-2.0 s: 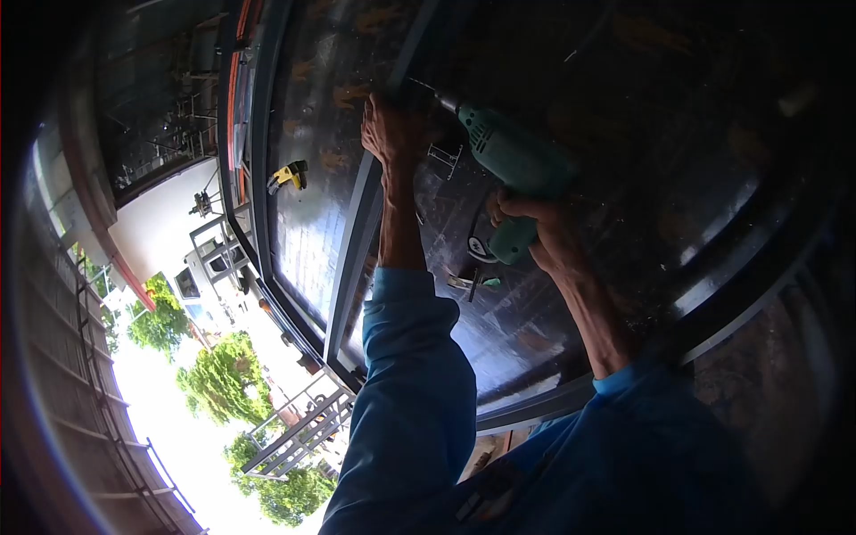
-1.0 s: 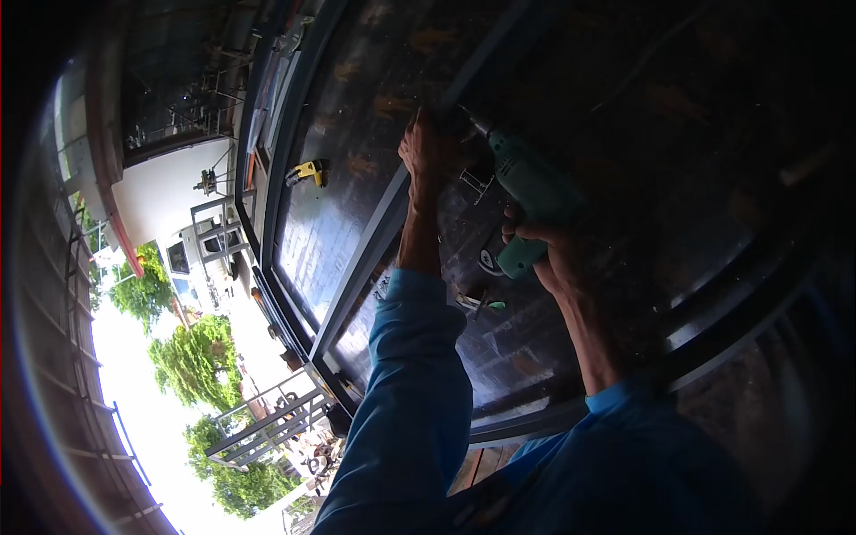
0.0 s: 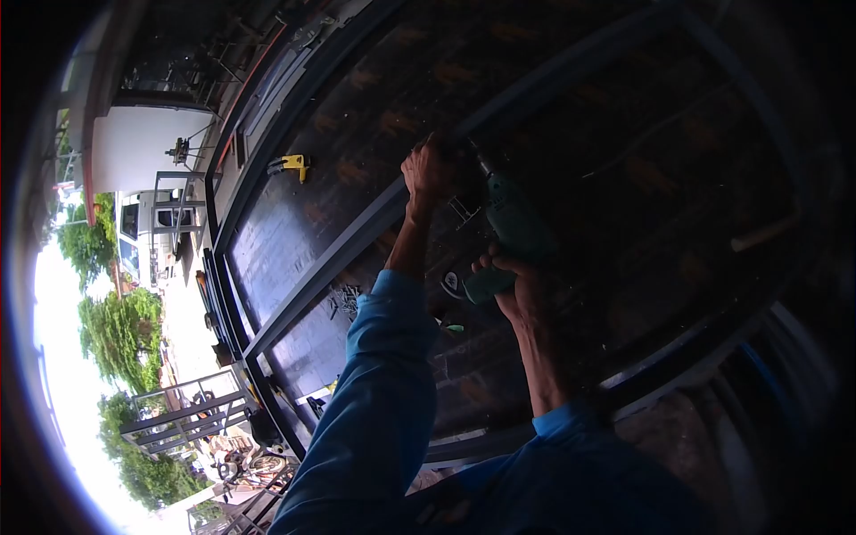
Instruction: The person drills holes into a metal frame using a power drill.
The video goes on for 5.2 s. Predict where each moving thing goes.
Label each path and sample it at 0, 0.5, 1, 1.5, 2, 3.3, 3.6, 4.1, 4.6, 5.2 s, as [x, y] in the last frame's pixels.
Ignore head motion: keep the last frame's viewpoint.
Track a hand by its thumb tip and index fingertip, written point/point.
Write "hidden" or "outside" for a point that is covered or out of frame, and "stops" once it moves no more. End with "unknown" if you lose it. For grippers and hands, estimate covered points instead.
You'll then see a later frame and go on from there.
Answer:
green power drill: [516, 218] [512, 205] [541, 228] [535, 225] [536, 224] [535, 224] [534, 221] [534, 222] [527, 214] [522, 205]
right hand: [495, 262]/[497, 244] [493, 247]/[494, 225] [522, 264]/[519, 238] [523, 262]/[517, 233] [523, 261]/[517, 238] [520, 263]/[516, 237] [520, 262]/[515, 236] [519, 263]/[514, 236] [514, 255]/[511, 237] [507, 242]/[504, 226]

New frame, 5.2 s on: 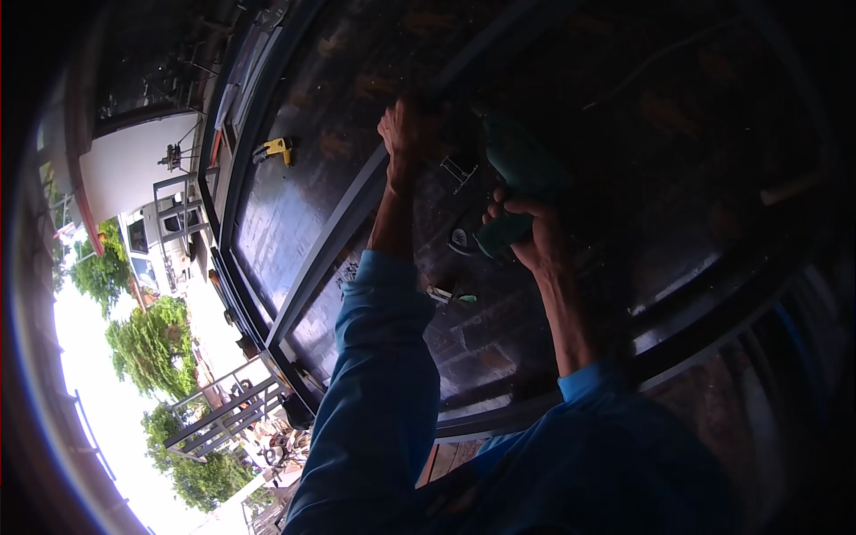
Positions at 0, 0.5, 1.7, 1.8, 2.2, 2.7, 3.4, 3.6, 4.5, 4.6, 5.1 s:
green power drill: [523, 160] [520, 162] [522, 159] [527, 166] [594, 215] [480, 401] [369, 399] [373, 370] [380, 346] [380, 346] [376, 352]
small metal bracket jig: [457, 171] [457, 171] [457, 171] [457, 171] [408, 239] [361, 306] [315, 315] [306, 301] [312, 282] stops
left hand: [442, 107]/[421, 99] [445, 108]/[422, 99] [446, 107]/[422, 103] [445, 109]/[422, 101] [478, 184]/[462, 160] [368, 318]/[358, 292] [323, 327]/[306, 309] [314, 309]/[293, 299] [319, 283]/[299, 283] stops
right hand: [510, 205]/[506, 187] [502, 208]/[500, 189] [508, 207]/[504, 187] [515, 211]/[510, 188] [587, 267]/[571, 226] [490, 437]/[480, 390] [393, 409]/[367, 399] [405, 377]/[365, 373] [410, 358]/[367, 349] stops

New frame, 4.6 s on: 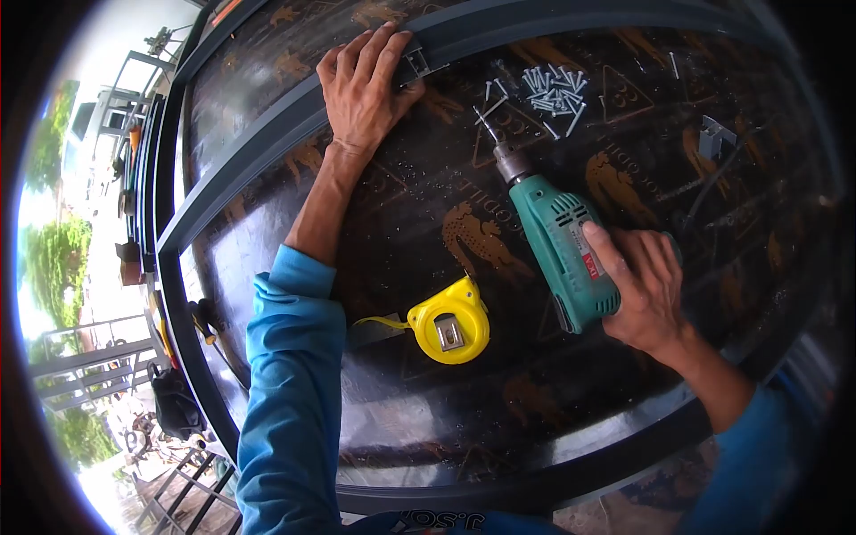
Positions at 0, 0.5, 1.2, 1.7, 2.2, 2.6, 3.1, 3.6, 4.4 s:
green power drill: [563, 249] [569, 255] [567, 251] [568, 254] [568, 252] [567, 252] [572, 264] [566, 245] [520, 201]
right hand: [607, 290]/[588, 224] [609, 295]/[599, 238] [601, 292]/[593, 228] [599, 292]/[592, 225] [602, 292]/[593, 227] [597, 290]/[593, 224] [600, 299]/[589, 224] [603, 288]/[596, 234] [575, 252]/[539, 192]

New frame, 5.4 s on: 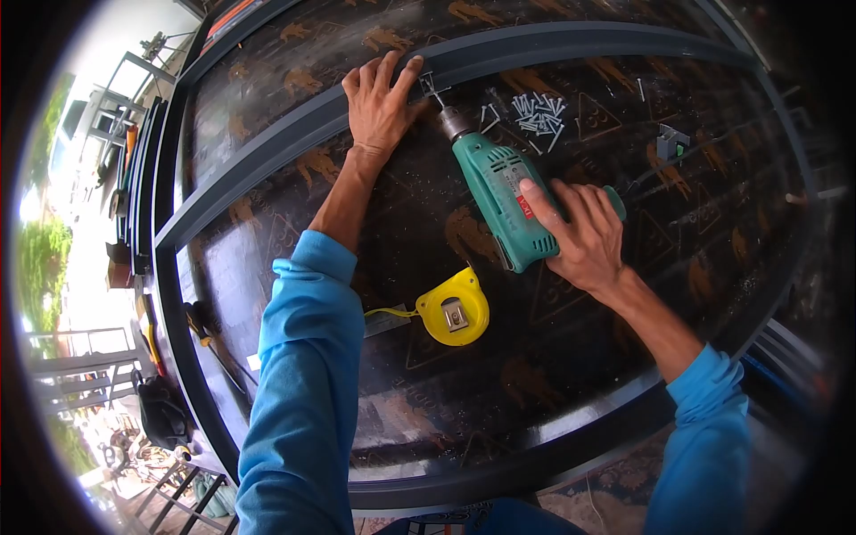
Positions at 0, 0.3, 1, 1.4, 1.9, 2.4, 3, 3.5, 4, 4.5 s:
green power drill: [506, 199] [504, 200] [501, 201] [490, 192] [499, 200] [501, 203] [498, 199] [489, 201] [477, 182] [477, 180]

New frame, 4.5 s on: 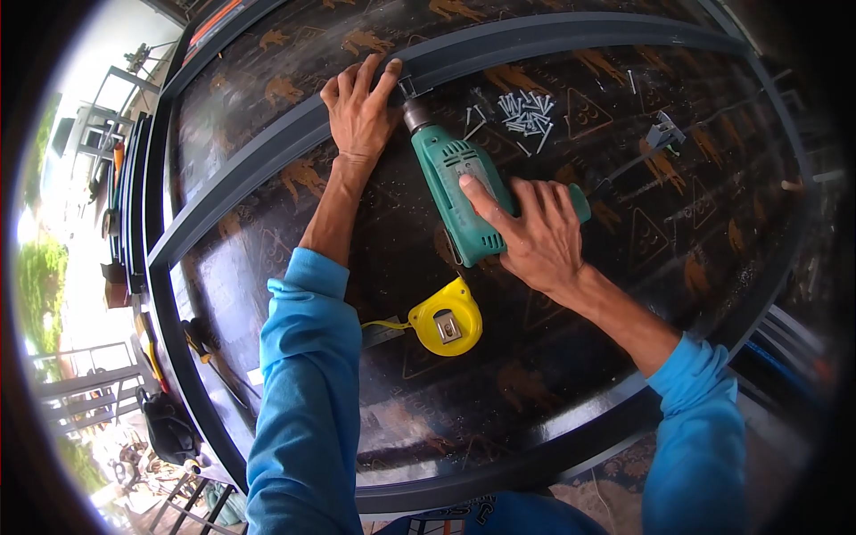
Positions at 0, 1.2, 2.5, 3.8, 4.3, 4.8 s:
green power drill: [463, 190] [461, 189] [467, 184] [499, 210] [492, 204] [491, 202]
right hand: [487, 234]/[462, 185] [491, 234]/[461, 179] [514, 221]/[463, 177] [537, 227]/[498, 209] [530, 222]/[493, 206] [530, 219]/[491, 202]

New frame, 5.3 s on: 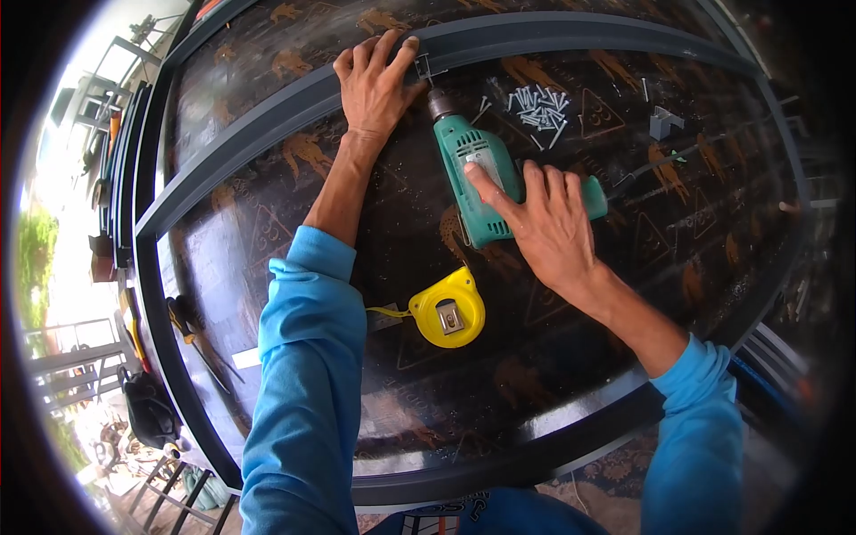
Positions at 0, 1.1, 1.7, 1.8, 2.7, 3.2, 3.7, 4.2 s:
green power drill: [479, 179] [482, 176] [481, 176] [479, 176] [485, 183] [709, 223] [504, 182] [484, 168]
small metal bracket jig: [424, 67] [423, 65] [422, 65] [422, 65] [421, 65] [411, 131] stops
right hand: [518, 207]/[471, 171] [516, 203]/[475, 169] [516, 202]/[473, 167] [515, 201]/[473, 167] [524, 210]/[480, 182] [669, 327]/[742, 228] [536, 216]/[518, 187] [509, 203]/[496, 165]

